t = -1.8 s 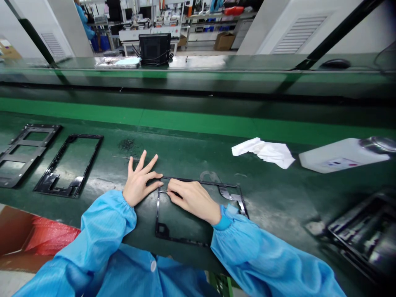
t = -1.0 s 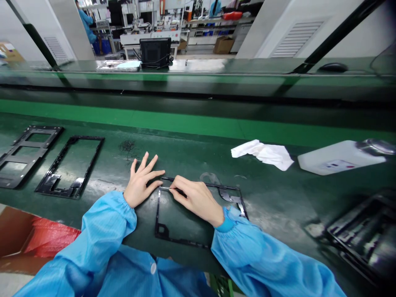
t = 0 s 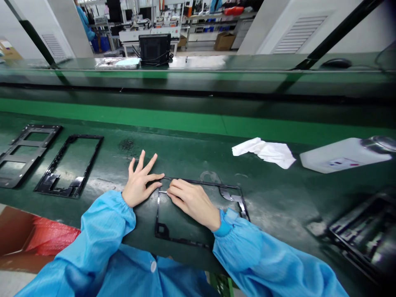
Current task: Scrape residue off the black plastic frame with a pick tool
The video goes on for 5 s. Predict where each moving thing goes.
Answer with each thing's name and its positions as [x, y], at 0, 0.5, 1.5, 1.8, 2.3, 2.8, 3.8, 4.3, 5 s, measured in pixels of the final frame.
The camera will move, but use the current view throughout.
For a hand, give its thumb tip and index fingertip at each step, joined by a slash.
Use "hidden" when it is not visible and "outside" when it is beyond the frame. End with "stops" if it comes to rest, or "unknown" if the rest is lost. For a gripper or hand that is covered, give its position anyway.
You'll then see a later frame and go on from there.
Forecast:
right hand: [170, 193]/[170, 197] [169, 196]/[172, 201] [169, 196]/[173, 201] [169, 195]/[173, 200] [170, 195]/[172, 199] [170, 196]/[172, 198] [173, 192]/[174, 196] [174, 188]/[173, 188] [169, 198]/[172, 202]

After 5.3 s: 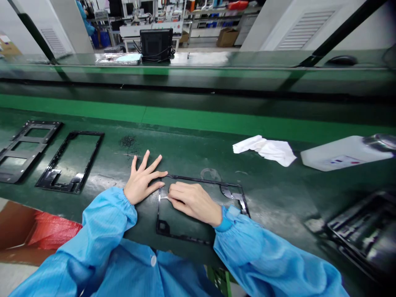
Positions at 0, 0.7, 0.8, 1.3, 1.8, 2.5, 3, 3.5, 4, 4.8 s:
metal tweezers (pick tool): [166, 197] [165, 196] [166, 197] [165, 195] [167, 196] [165, 196] [167, 200] [169, 195] [170, 185] [166, 195]
right hand: [170, 197]/[173, 201] [170, 197]/[173, 201] [170, 196]/[173, 200] [170, 196]/[173, 200] [170, 195]/[172, 198] [170, 196]/[173, 200] [170, 199]/[174, 203] [174, 194]/[178, 199] [174, 187]/[173, 187] [171, 196]/[168, 196]

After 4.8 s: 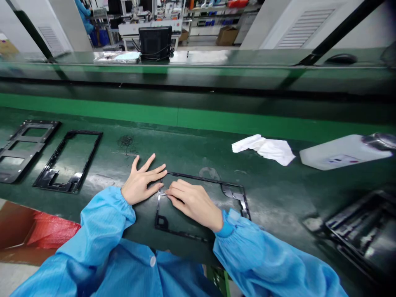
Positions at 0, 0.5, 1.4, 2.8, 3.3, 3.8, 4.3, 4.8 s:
metal tweezers (pick tool): [165, 194] [164, 194] [164, 194] [165, 197] [166, 200] [169, 201] [170, 210] [169, 234]
right hand: [170, 195]/[167, 195] [170, 196]/[168, 199] [171, 198]/[168, 199] [170, 198]/[170, 200] [170, 199]/[170, 202] [173, 200]/[175, 204] [175, 209]/[175, 213] [173, 231]/[172, 236]

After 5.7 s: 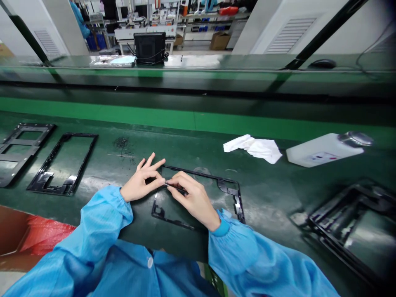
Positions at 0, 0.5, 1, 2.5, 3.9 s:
metal tweezers (pick tool): [170, 185] [166, 189] [161, 195] stops
left hand: [163, 178]/[162, 184] [129, 154]/[125, 160] [160, 184]/[166, 170] stops
right hand: [171, 186]/[167, 186] [170, 190]/[167, 190] [165, 196]/[165, 200] stops

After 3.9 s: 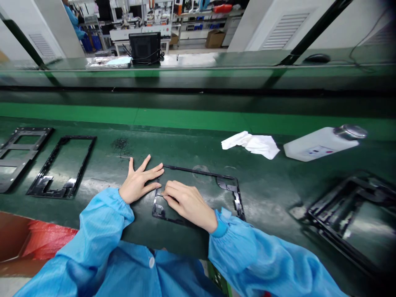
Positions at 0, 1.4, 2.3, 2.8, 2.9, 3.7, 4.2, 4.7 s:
metal tweezers (pick tool): [161, 195] [161, 205] [168, 186] [166, 190] [164, 194] [159, 198] [159, 198] [159, 202]
left hand: [159, 183]/[165, 169] [160, 183]/[164, 169] [163, 182]/[163, 183] [133, 160]/[131, 164] [133, 161]/[132, 156] [159, 183]/[165, 167] stops
right hand: [165, 194]/[166, 199] [167, 203]/[169, 207] [171, 185]/[169, 188] [170, 190]/[168, 191] [169, 194]/[167, 196] [162, 201]/[165, 207] [163, 199]/[164, 204] [162, 203]/[166, 208]

